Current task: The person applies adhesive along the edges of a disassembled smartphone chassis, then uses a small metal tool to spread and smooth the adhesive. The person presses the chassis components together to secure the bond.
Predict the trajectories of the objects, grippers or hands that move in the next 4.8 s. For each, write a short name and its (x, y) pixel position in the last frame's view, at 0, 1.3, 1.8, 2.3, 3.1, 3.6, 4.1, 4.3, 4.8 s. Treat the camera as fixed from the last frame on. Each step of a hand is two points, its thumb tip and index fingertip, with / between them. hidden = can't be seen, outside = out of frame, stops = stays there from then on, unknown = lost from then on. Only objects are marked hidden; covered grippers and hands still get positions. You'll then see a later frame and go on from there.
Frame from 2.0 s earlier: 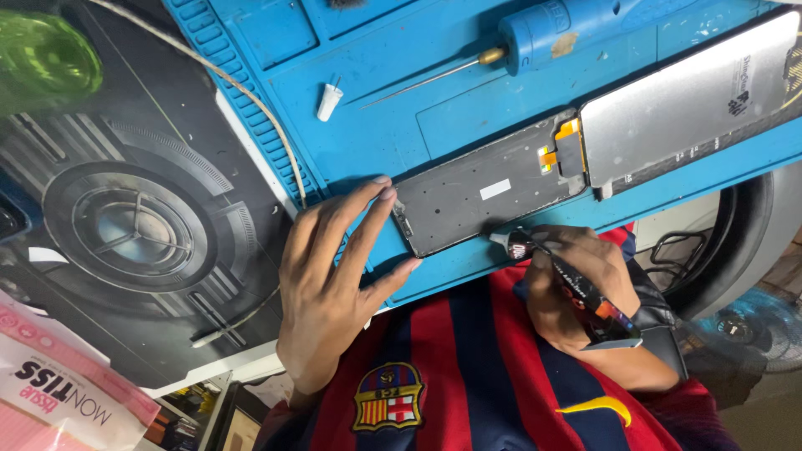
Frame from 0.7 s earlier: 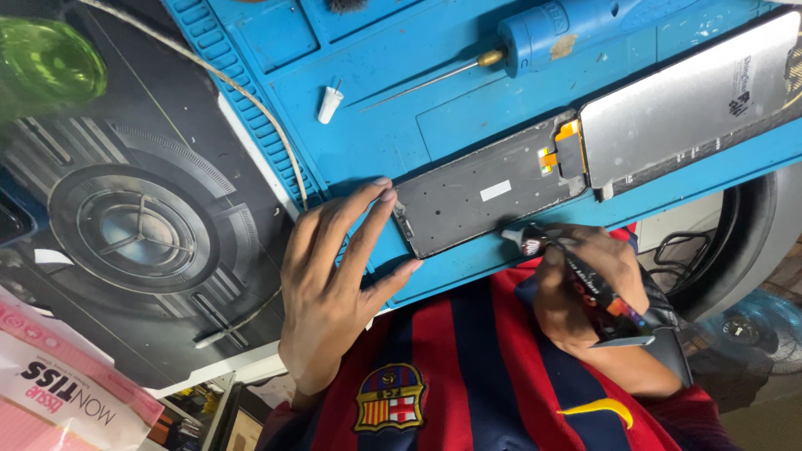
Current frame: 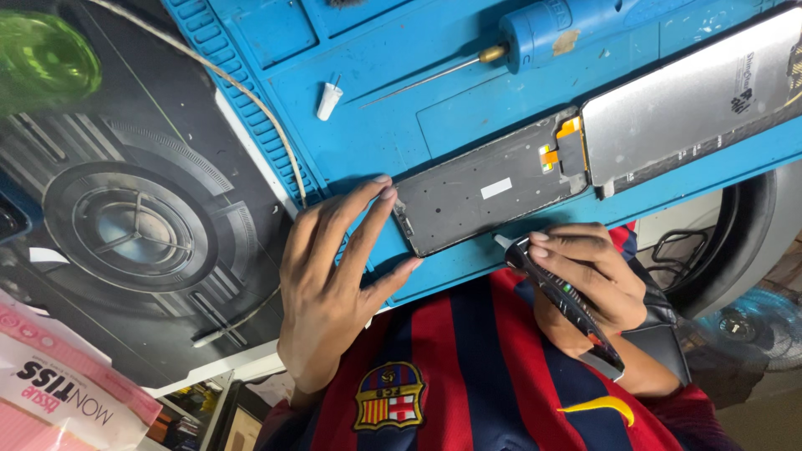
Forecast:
black adhesive tube: (564, 298) (566, 296) (567, 294) (573, 293) (573, 292) (582, 289) stops
right hand: (530, 256)/(538, 248) (534, 250)/(542, 246) (543, 254)/(547, 244) (539, 250)/(549, 243) (545, 248)/(553, 244) (550, 245)/(553, 238) (548, 244)/(558, 238) (548, 245)/(558, 240) (555, 240)/(559, 234)

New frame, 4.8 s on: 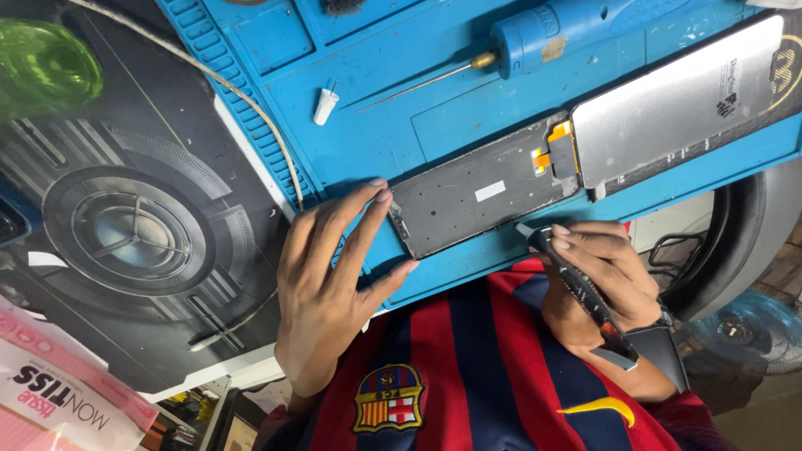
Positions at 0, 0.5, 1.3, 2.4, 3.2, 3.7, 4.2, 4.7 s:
black adhesive tube: (581, 289) (592, 288) (594, 284) (599, 282) (603, 278) (608, 279) stops
right hand: (554, 243)/(559, 237) (559, 250)/(563, 240) (562, 239)/(565, 236) (567, 235)/(571, 231) (567, 229)/(579, 228) (569, 226)/(582, 226) stops

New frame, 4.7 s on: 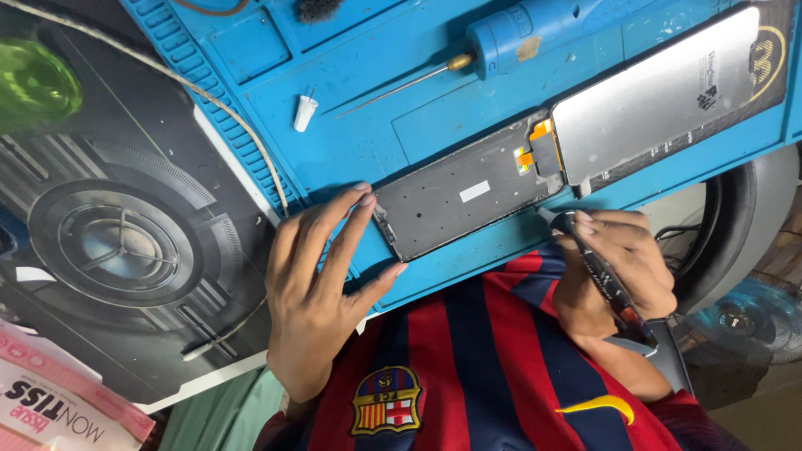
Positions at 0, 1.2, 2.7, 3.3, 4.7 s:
black adhesive tube: (604, 276) (615, 273) (632, 267) stops
right hand: (563, 224)/(574, 221) (575, 219)/(586, 218) (591, 214)/(603, 211) (594, 213)/(613, 213) (589, 213)/(610, 213)

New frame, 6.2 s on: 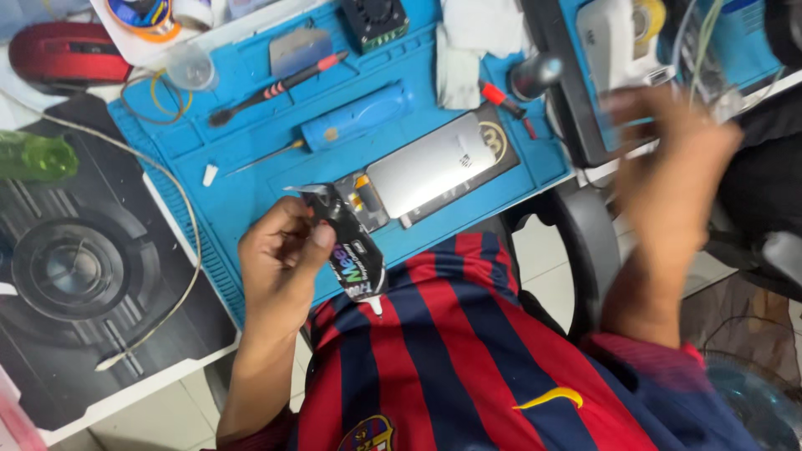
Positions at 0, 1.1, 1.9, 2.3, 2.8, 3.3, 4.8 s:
black adhesive tube: (347, 246) (354, 186) (332, 187) (339, 181) (320, 172) (369, 180) (359, 192)
flat grey rectangular piece: hidden hidden outside (785, 107) hidden hidden hidden
left hand: (330, 228)/(323, 223) (336, 167)/(337, 169) (310, 171)/(317, 163) (314, 162)/(319, 160) (302, 159)/(300, 157) (312, 231)/(279, 182) (350, 274)/(264, 199)
right hand: (631, 125)/(614, 112) outside outside (777, 132)/(799, 112) (719, 123)/(730, 106) (350, 212)/(350, 205) (334, 219)/(332, 201)

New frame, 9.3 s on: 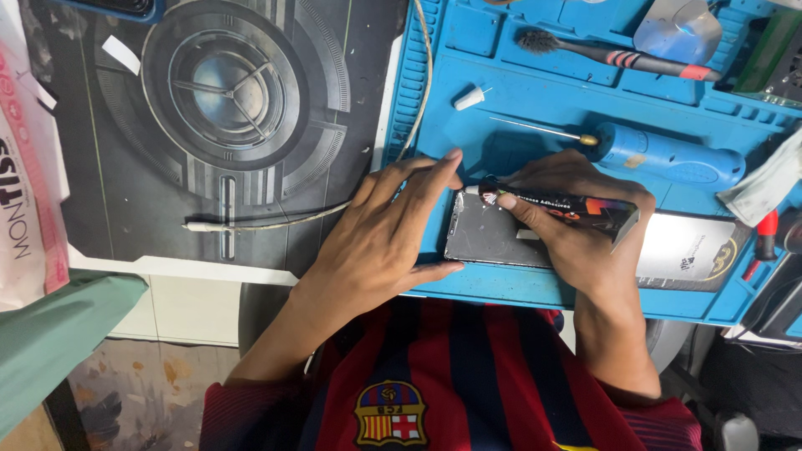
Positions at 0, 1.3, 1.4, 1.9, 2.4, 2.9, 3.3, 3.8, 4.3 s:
black adhesive tube: (564, 207) (520, 257) stops
left hand: (459, 274)/(450, 153) (459, 266)/(441, 139) stops
right hand: (502, 201)/(520, 184) (490, 228)/(510, 217) (489, 229)/(508, 215) (490, 235)/(504, 214) (490, 235)/(503, 216) (494, 233)/(507, 217) (493, 239)/(503, 218) (499, 233)/(513, 217) (496, 235)/(511, 219)

